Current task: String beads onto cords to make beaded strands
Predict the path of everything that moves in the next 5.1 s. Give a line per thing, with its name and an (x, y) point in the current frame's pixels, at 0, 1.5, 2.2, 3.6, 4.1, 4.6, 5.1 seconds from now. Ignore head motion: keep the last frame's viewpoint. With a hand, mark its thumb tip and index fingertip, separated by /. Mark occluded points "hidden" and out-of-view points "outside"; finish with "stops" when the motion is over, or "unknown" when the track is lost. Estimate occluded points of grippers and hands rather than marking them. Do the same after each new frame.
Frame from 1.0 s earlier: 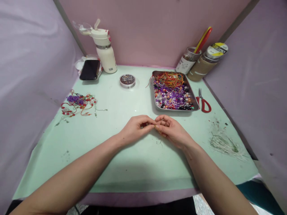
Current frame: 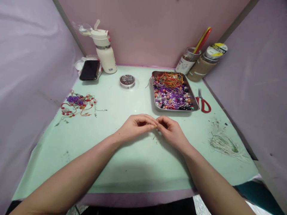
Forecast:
thin yellow cord with beads: (156, 128) (149, 122) (152, 123) (156, 124) (155, 122) (153, 119) (153, 120)
left hand: (155, 126)/(157, 127) (148, 119)/(150, 119) (150, 121)/(152, 122) (154, 126)/(157, 126) (154, 122)/(155, 122) (153, 122)/(154, 120) (152, 121)/(156, 119)
right hand: (155, 123)/(155, 125) (150, 126)/(152, 131) (152, 120)/(155, 127) (159, 117)/(161, 117) (158, 118)/(159, 117) (156, 116)/(154, 116) (155, 121)/(155, 121)

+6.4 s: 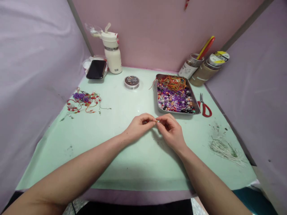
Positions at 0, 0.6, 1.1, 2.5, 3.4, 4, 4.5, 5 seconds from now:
right hand: (158, 122)/(157, 121) (167, 119)/(168, 122) (166, 117)/(168, 120) (159, 123)/(156, 123) (157, 123)/(158, 125) (157, 124)/(161, 120) (160, 122)/(160, 123) (160, 121)/(159, 124)

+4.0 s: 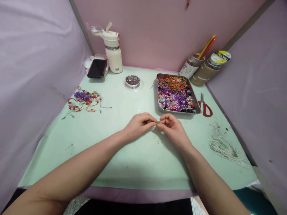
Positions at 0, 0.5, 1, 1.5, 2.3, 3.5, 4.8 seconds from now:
right hand: (157, 123)/(161, 120) (160, 121)/(160, 122) (160, 120)/(159, 123) (159, 121)/(157, 122) (154, 129)/(150, 129) (156, 126)/(158, 131) (162, 119)/(162, 120)

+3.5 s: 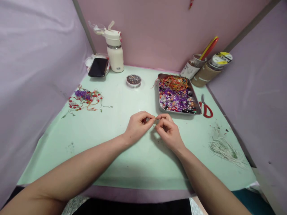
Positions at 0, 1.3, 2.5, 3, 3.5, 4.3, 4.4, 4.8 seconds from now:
thin yellow cord with beads: (154, 119) (159, 123) (162, 129) (158, 121) (158, 120) (154, 117) (154, 116) (157, 120)
left hand: (154, 119)/(155, 121) (157, 124)/(159, 125) (162, 131)/(164, 132) (157, 120)/(158, 121) (157, 122)/(159, 122) (153, 117)/(155, 116) (153, 116)/(155, 116) (157, 120)/(157, 121)
right hand: (157, 126)/(159, 131) (163, 119)/(163, 120) (159, 119)/(160, 122) (165, 117)/(164, 116) (159, 120)/(160, 120) (160, 120)/(160, 121) (160, 120)/(160, 122) (160, 122)/(157, 117)

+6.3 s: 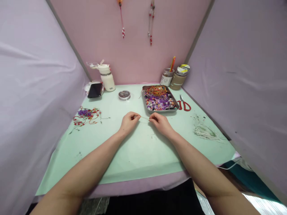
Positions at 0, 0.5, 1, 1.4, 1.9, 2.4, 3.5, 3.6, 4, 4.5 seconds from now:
thin yellow cord with beads: (143, 118) (143, 118) (141, 120) (141, 119) (140, 119) (138, 119) stops
left hand: (139, 116)/(140, 117) (138, 121)/(141, 117) (134, 119)/(136, 120) (131, 117)/(133, 119) (128, 116)/(130, 118) (147, 123)/(149, 119) (144, 122)/(146, 124) stops
right hand: (150, 119)/(150, 120) (154, 118)/(152, 120) (154, 120)/(152, 122) (155, 121)/(152, 123) (156, 118)/(154, 120) (149, 121)/(148, 123) (162, 104)/(160, 105) (161, 102)/(159, 104) (157, 105)/(157, 107) (158, 102)/(157, 104)

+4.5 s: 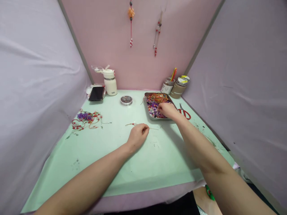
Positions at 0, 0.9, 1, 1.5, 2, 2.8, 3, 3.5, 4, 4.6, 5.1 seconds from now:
small white bead: (159, 109) (150, 127) (150, 127) (149, 127) (149, 127) (150, 126) (150, 127) (149, 126) (150, 126) (149, 126) (140, 128)
right hand: (161, 109)/(159, 111) (152, 125)/(152, 123) (151, 125)/(152, 123) (151, 126)/(152, 124) (150, 126)/(152, 125) (150, 127)/(152, 125) (150, 127)/(152, 125) (150, 127)/(152, 125) stops

